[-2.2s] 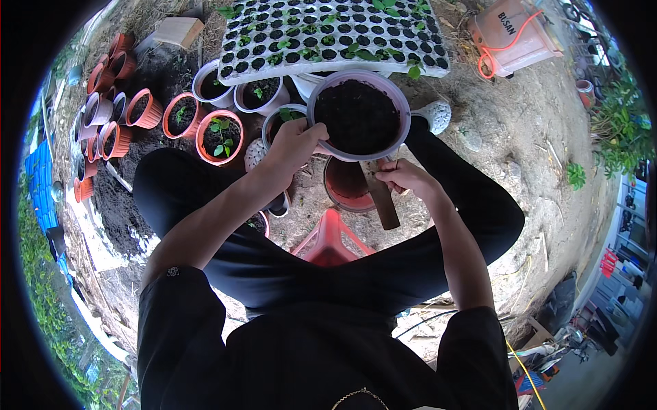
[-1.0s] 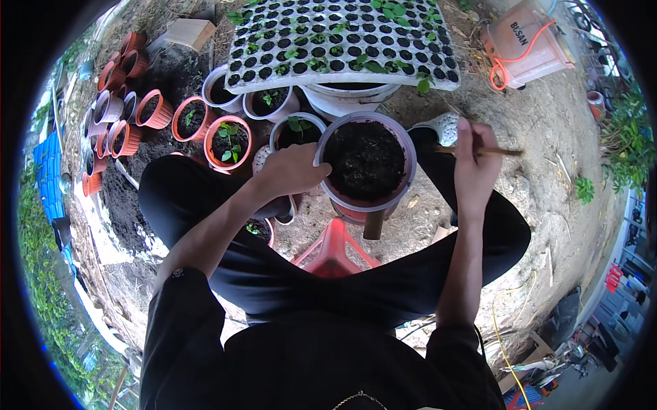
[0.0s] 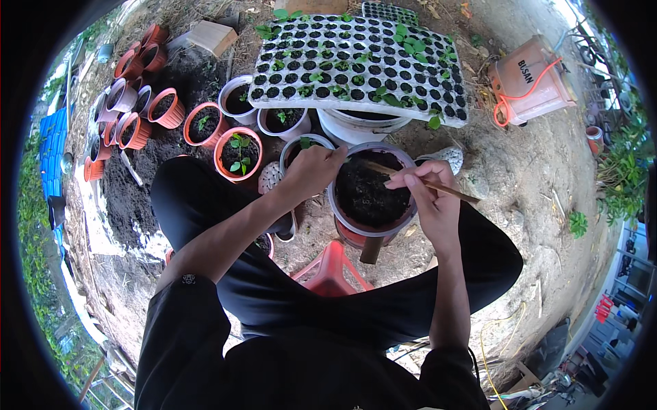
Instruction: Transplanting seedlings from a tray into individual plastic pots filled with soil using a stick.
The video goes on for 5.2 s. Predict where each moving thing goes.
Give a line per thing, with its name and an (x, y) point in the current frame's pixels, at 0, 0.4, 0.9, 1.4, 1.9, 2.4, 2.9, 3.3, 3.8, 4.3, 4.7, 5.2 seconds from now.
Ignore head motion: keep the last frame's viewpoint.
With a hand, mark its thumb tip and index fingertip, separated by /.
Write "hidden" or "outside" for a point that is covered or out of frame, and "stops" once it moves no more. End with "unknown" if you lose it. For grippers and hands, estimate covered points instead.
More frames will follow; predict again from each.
thin bamboo stick: (421, 182) (414, 182) (412, 183) (420, 189) (454, 184) (433, 180) (443, 177) (462, 177) (452, 172) (468, 189) (459, 195) (463, 189)
right hand: (412, 175)/(420, 170) (413, 175)/(417, 171) (411, 172)/(412, 162) (417, 176)/(414, 160) (450, 170)/(446, 153) (430, 168)/(426, 149) (452, 165)/(453, 144) (462, 163)/(466, 143) (441, 161)/(445, 144) (459, 175)/(460, 158) (446, 185)/(437, 171) (456, 173)/(449, 161)

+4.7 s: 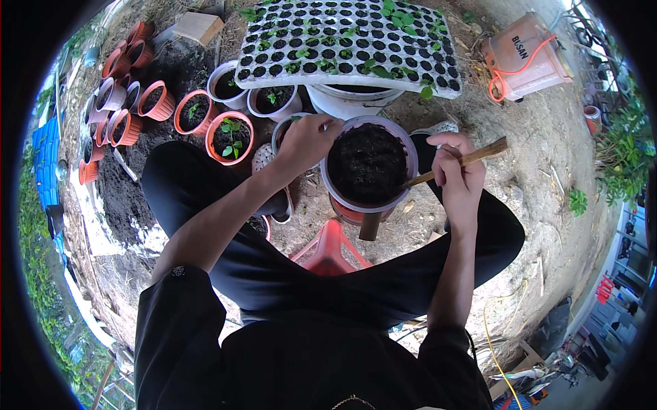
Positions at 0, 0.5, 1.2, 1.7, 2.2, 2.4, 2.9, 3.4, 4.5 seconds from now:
thin bamboo stick: (456, 164) (459, 159) (448, 150) (459, 157) (451, 152) (434, 151) (437, 161) (445, 155) (413, 150)
right hand: (442, 154)/(431, 140) (451, 143)/(443, 130) (445, 131)/(436, 124) (457, 135)/(448, 124) (442, 134)/(436, 121) (430, 134)/(420, 123) (427, 138)/(414, 133) (442, 130)/(430, 122) (418, 129)/(403, 121)

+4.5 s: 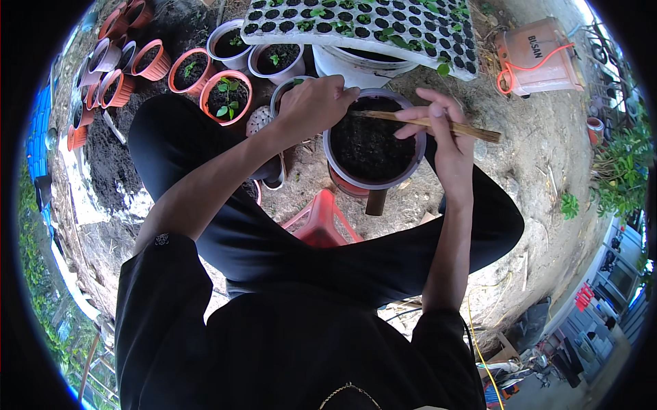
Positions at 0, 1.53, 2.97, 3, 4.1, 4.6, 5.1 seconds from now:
thin bamboo stick: (426, 123) (411, 128) (426, 139) (425, 136) (457, 144) (409, 136) (404, 145)
left hand: (358, 92)/(335, 97) (352, 93)/(346, 89) stops
right hand: (434, 103)/(417, 93) (411, 108)/(397, 95) (410, 118)/(394, 107) (415, 115)/(399, 103) (436, 118)/(416, 109) (392, 120)/(390, 95) (384, 128)/(381, 103)

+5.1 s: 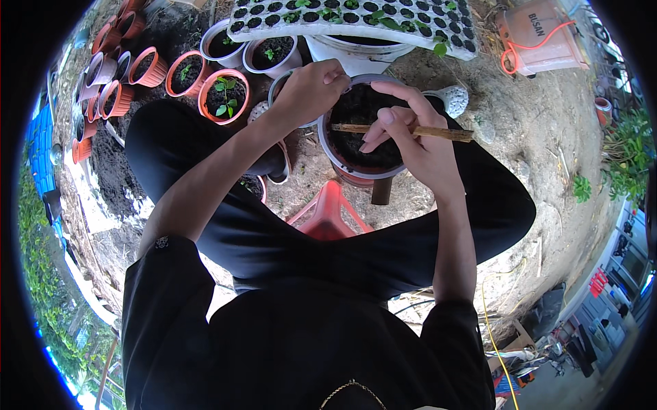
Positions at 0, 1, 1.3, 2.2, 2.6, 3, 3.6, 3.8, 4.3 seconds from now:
thin bamboo stick: (402, 130) (436, 138) (456, 140) (481, 142) (479, 143) (478, 140) (475, 138) (472, 136) (480, 146)
left hand: (345, 81)/(339, 78) (347, 80)/(340, 77) (346, 80)/(340, 77) (347, 80)/(341, 77) (348, 83)/(343, 80) (358, 85)/(351, 79) stops
right hand: (380, 114)/(375, 88) (417, 112)/(405, 97) (437, 107)/(422, 91) (468, 104)/(454, 84) (460, 106)/(445, 87) (464, 103)/(451, 88) (463, 100)/(452, 82) (462, 100)/(452, 81) (466, 111)/(455, 95)

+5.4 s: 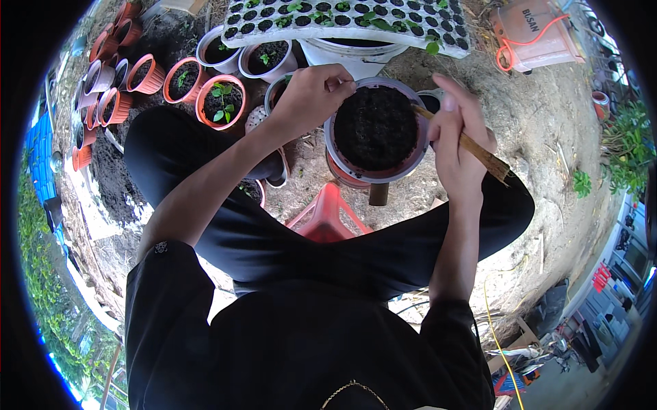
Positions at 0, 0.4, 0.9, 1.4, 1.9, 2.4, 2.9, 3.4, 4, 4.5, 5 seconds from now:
thin bamboo stick: (461, 138) (460, 134) (442, 139) (437, 134) (428, 134) (423, 135) (448, 127) (445, 131) (443, 122) (472, 125) (476, 122)
right hand: (442, 101)/(435, 80) (447, 98)/(440, 76) (429, 101)/(423, 79) (426, 99)/(415, 77) (408, 102)/(397, 82) (403, 107)/(384, 95) (431, 95)/(412, 86) (428, 100)/(406, 96) (438, 91)/(416, 84) (475, 90)/(448, 84) (477, 88)/(454, 80)

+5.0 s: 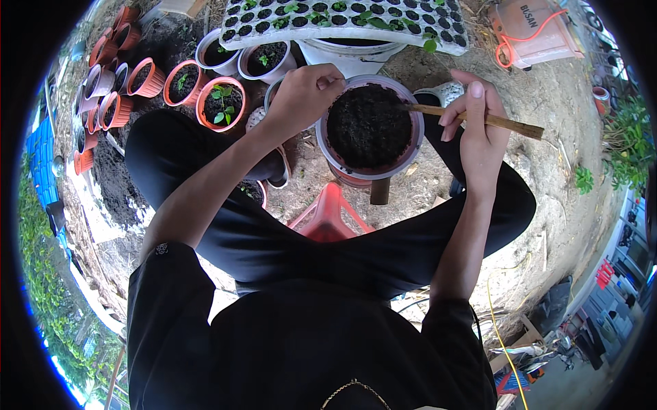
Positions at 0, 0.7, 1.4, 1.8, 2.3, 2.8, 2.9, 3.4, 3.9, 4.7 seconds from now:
thin bamboo stick: (473, 118) (477, 127) (440, 132) (419, 140) (453, 123) (468, 120) (464, 119) (449, 115) (420, 122) (473, 123)
right hand: (474, 83)/(450, 76) (466, 89)/(445, 87) (422, 99)/(400, 99) (400, 114)/(380, 112) (440, 89)/(416, 89) (464, 86)/(442, 79) (460, 85)/(437, 81) (437, 84)/(421, 105) (408, 95)/(397, 118) (469, 89)/(448, 106)

